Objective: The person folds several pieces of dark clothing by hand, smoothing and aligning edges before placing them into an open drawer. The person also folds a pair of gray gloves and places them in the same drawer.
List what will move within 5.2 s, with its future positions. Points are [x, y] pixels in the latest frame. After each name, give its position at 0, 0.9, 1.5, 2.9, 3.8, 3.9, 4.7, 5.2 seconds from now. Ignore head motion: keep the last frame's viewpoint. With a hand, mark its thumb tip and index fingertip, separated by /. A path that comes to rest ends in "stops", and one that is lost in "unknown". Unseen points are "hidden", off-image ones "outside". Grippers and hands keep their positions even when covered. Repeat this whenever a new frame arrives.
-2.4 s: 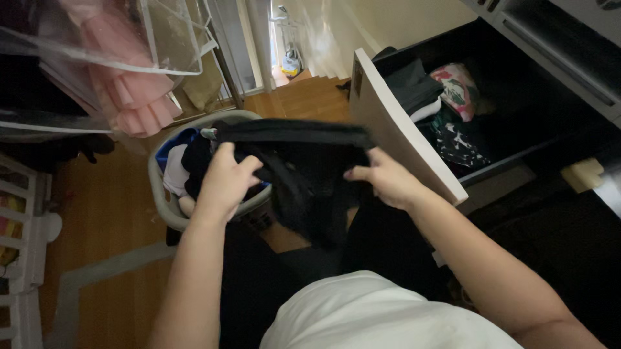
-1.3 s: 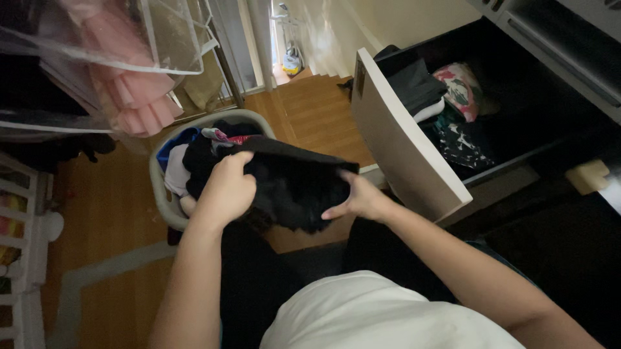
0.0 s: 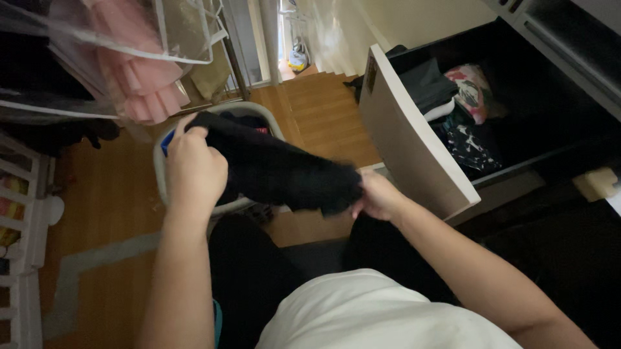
black shorts: [272, 171] [308, 154] [322, 150] [305, 167] [320, 171] [322, 166] [325, 158] [315, 163]
left hand: [204, 143]/[209, 124] [225, 154]/[243, 138] [231, 143]/[255, 122] [196, 130]/[206, 114] [212, 149]/[207, 135] [212, 157]/[207, 147] [213, 117]/[207, 108] [205, 115]/[214, 112]
right hand: [341, 184]/[337, 196] [377, 147]/[376, 138] [398, 122]/[395, 109] [411, 152]/[400, 149] [422, 144]/[430, 139] [430, 138]/[441, 133] [427, 117]/[424, 98] [427, 126]/[424, 124]

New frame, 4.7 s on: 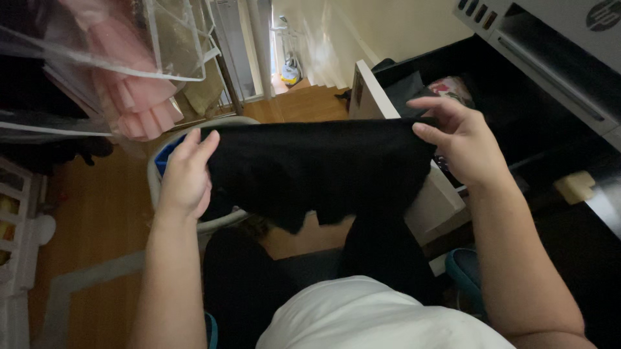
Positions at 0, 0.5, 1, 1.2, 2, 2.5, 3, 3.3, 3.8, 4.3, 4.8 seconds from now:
black shorts: [318, 169] [309, 173] [348, 201] [356, 218] [360, 218] [297, 154] [322, 157] [329, 168] [333, 169] [333, 178] [330, 204]
left hand: [211, 131]/[205, 123] [203, 129]/[212, 126] [333, 198]/[328, 163] [340, 189]/[346, 167] [341, 202]/[360, 181] [226, 135]/[243, 131] [217, 133]/[237, 130] [220, 136]/[245, 136] [235, 138]/[245, 131] [272, 151]/[278, 146] [257, 193]/[286, 212]
right hand: [413, 128]/[410, 110] [415, 137]/[412, 135] [372, 174]/[359, 162] [362, 196]/[343, 166] [364, 204]/[339, 179] [409, 146]/[405, 126] [417, 113]/[412, 110] [420, 110]/[415, 115] [419, 113]/[414, 114] [400, 130]/[400, 129] [401, 136]/[404, 123]

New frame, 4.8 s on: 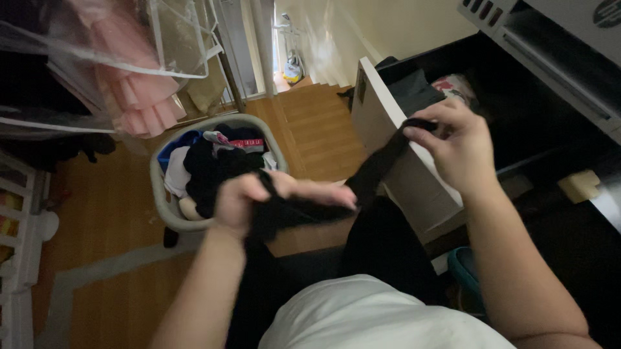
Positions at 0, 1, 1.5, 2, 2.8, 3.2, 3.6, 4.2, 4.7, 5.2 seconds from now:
black shorts: [335, 202] [324, 204] [329, 190] [346, 190] [307, 181] [323, 196] [331, 172] [326, 178] [334, 181] [337, 176]
left hand: [262, 190]/[291, 209] [327, 184]/[326, 173] [298, 156]/[286, 159] [288, 147]/[288, 162] [245, 136]/[245, 142] [265, 145]/[281, 143] [301, 176]/[302, 144] [300, 181]/[295, 140] [294, 167]/[287, 155] [284, 150]/[288, 148]
right hand: [406, 134]/[409, 121] [349, 200]/[350, 176] [373, 175]/[379, 171] [384, 149]/[399, 142] [346, 175]/[334, 168] [367, 145]/[351, 149] [365, 161]/[363, 139] [365, 184]/[366, 142] [376, 163]/[378, 157] [385, 135]/[369, 149]

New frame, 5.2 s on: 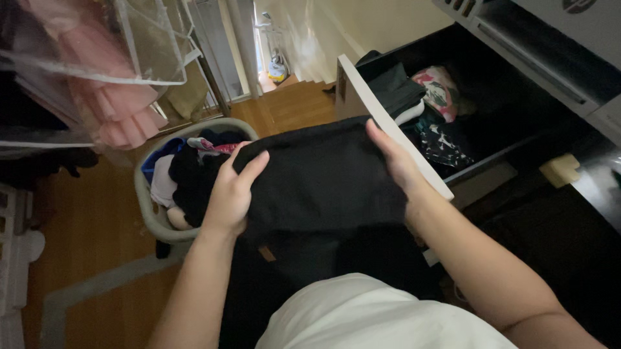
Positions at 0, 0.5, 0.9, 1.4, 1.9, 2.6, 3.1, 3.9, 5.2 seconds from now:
black shorts: [320, 179] [314, 171] [316, 170] [334, 177] [334, 184] [333, 205] [362, 193] [406, 88] [394, 95]
left hand: [263, 157]/[268, 154] [288, 182]/[293, 161] [287, 182]/[293, 164] [286, 173]/[269, 155] [329, 203]/[326, 174] [333, 233]/[338, 196] [344, 220]/[355, 174] [379, 97]/[384, 81] [320, 116]/[312, 96]
right hand: [366, 134]/[352, 149] [343, 178]/[338, 146] [347, 179]/[342, 142] [345, 164]/[338, 153] [339, 157]/[330, 158] [335, 157]/[334, 166] [374, 179]/[364, 141] [406, 89]/[419, 74] [344, 145]/[348, 100]

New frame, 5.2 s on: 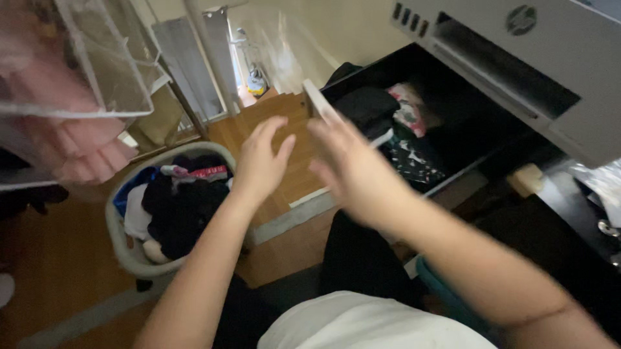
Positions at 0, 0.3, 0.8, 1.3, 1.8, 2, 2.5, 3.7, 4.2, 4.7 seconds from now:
black top with straps: [177, 215] [177, 215] [177, 215] [164, 224] [158, 224] [166, 211] [107, 176] [211, 224] [239, 244] [224, 261]
left hand: [292, 138]/[283, 119] [252, 208]/[244, 191] [215, 249]/[212, 235] [192, 240]/[186, 238] [189, 242]/[181, 243] [173, 222]/[162, 226] [51, 183]/[45, 175] [190, 209]/[177, 185] [248, 208]/[240, 200] [200, 197]/[210, 191]
right hand: [316, 168]/[316, 125] [261, 211]/[260, 173] [263, 243]/[263, 214] [274, 240]/[274, 221] [283, 240]/[280, 225] [293, 236]/[290, 222] [264, 229]/[259, 219] [262, 153]/[239, 142] [222, 177]/[206, 136] [276, 241]/[276, 230]

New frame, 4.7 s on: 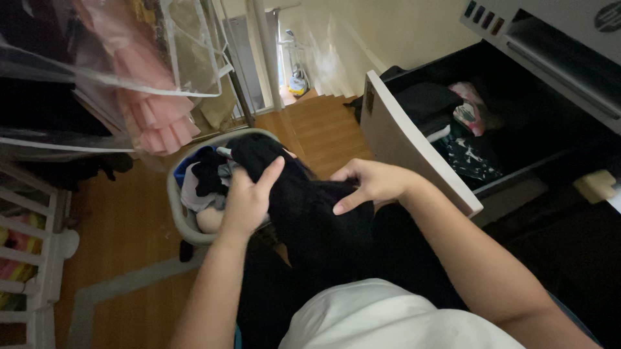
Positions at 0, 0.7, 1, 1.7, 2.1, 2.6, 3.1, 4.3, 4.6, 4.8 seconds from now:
black top with straps: [309, 213] [262, 202] [271, 217] [258, 243] [272, 233] [260, 215] [285, 213] [301, 208] [273, 189] [277, 188]
left hand: [281, 161]/[287, 158] [170, 170]/[183, 147] [192, 208]/[270, 190] [166, 230]/[253, 222] [180, 197]/[232, 162] [177, 165]/[230, 134] [219, 165]/[249, 148] [193, 151]/[190, 144] [169, 141]/[164, 138] [163, 140]/[156, 139]
right hand: [339, 213]/[336, 204] [388, 169]/[403, 157] [391, 104]/[399, 92] [417, 61]/[366, 72] [302, 197]/[289, 212] [335, 204]/[311, 172] [353, 180]/[341, 156] [388, 153]/[383, 139] [377, 186]/[383, 176] [389, 170]/[418, 167]

